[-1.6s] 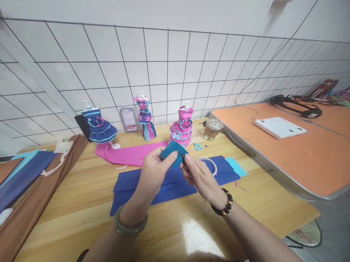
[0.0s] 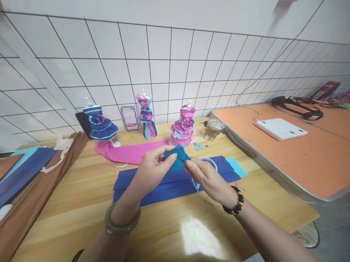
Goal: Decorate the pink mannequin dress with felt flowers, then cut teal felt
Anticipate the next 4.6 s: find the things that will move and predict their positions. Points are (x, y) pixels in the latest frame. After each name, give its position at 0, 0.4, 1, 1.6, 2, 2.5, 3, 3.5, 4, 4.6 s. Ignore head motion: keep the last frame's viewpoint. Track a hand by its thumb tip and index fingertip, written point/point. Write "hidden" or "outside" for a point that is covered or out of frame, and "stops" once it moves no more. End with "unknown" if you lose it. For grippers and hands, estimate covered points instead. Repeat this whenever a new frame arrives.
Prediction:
folded teal felt piece: (177, 157) (177, 157) (177, 158) (175, 153) (182, 153) (183, 158) (183, 165) (184, 164) (183, 164) (180, 158)
black thread snips: (185, 163) (185, 162) (184, 164) (194, 166) (201, 167) (202, 166) (199, 166) (206, 159) (203, 157) (202, 175)
left hand: (178, 157)/(180, 150) (177, 157)/(182, 150) (177, 157)/(178, 149) (177, 152)/(174, 145) (182, 155)/(179, 146) (186, 159)/(187, 155) (186, 163)/(184, 164) (187, 163)/(186, 161) (187, 163)/(186, 162) (181, 158)/(182, 156)
right hand: (187, 162)/(189, 176) (187, 162)/(190, 175) (186, 163)/(189, 176) (196, 161)/(187, 171) (187, 161)/(191, 168) (187, 164)/(196, 174) (187, 167)/(195, 176) (193, 162)/(195, 165) (193, 157)/(192, 163) (202, 171)/(196, 180)

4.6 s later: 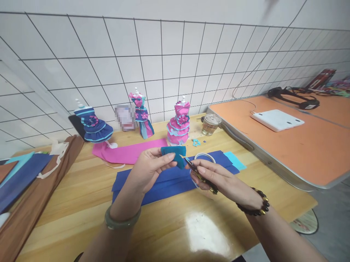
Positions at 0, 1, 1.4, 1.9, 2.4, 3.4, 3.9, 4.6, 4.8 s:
folded teal felt piece: (174, 155) (184, 164) (183, 164) (185, 163) (186, 165) (185, 159) (186, 158) stops
black thread snips: (197, 171) (193, 167) (192, 166) (190, 164) (191, 166) (192, 163) stops
left hand: (175, 155)/(176, 153) (188, 164)/(186, 160) (187, 163)/(184, 160) (188, 162)/(185, 161) (187, 161)/(183, 163) (187, 158)/(186, 158) stops
right hand: (197, 167)/(191, 176) (195, 166)/(196, 179) (193, 166)/(195, 177) (193, 166)/(197, 181) (194, 164)/(199, 181) (194, 159)/(192, 175) (197, 157)/(192, 173) (194, 157)/(190, 170) (193, 156)/(189, 169)

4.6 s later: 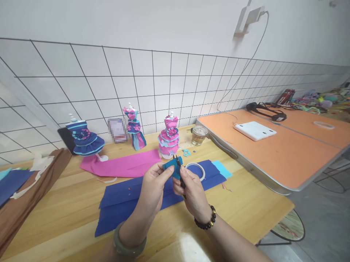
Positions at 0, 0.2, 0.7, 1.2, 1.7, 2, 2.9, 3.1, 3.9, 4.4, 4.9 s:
left hand: (175, 167)/(172, 169) (175, 167)/(173, 168) (173, 166)/(172, 167) (175, 167)/(172, 169) (175, 167)/(173, 168) (175, 167)/(175, 166) (175, 166)/(177, 163) (175, 167)/(177, 163) (176, 167)/(178, 165) stops
right hand: (182, 167)/(179, 180) (180, 166)/(178, 179) (179, 168)/(178, 180) (182, 165)/(177, 179) (183, 165)/(179, 179) (183, 166)/(181, 180) (184, 168)/(184, 184) stops

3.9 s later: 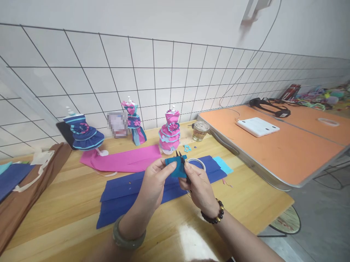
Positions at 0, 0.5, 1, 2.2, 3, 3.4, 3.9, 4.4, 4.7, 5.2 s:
right hand: (186, 164)/(187, 180) (186, 163)/(187, 179) (186, 164)/(187, 180) (188, 165)/(193, 181) (187, 166)/(196, 183) (185, 168)/(194, 183) (185, 164)/(192, 182) (188, 160)/(191, 177) stops

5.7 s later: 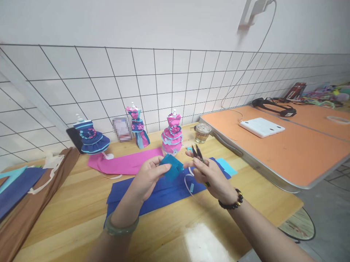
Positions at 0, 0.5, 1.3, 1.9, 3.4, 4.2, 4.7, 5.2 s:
folded teal felt piece: (172, 167) (175, 175) (174, 161) (170, 161) stops
black thread snips: (200, 159) (191, 161) (195, 157) (193, 160) (183, 185) (183, 176) stops
left hand: (173, 164)/(174, 163) (178, 174)/(177, 173) (178, 164)/(181, 163) (173, 161)/(176, 161) (173, 162)/(176, 165) (174, 163)/(177, 166) (174, 163)/(177, 168) (175, 163)/(178, 169)
right hand: (192, 160)/(187, 161) (181, 169)/(177, 156) (181, 161)/(184, 145) (180, 167)/(181, 151) (184, 170)/(174, 176) (184, 165)/(179, 180) (185, 166)/(179, 180) (184, 166)/(178, 176)

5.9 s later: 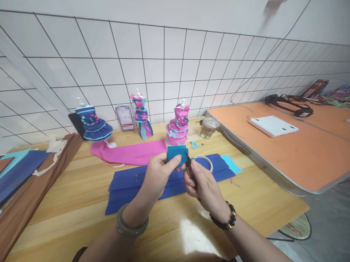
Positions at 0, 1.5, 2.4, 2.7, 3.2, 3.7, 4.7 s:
right hand: (192, 161)/(184, 171) (192, 160)/(184, 171) (193, 161)/(186, 172) (193, 161)/(187, 171) (195, 159)/(191, 174) (194, 159)/(188, 170) (192, 161)/(189, 174)

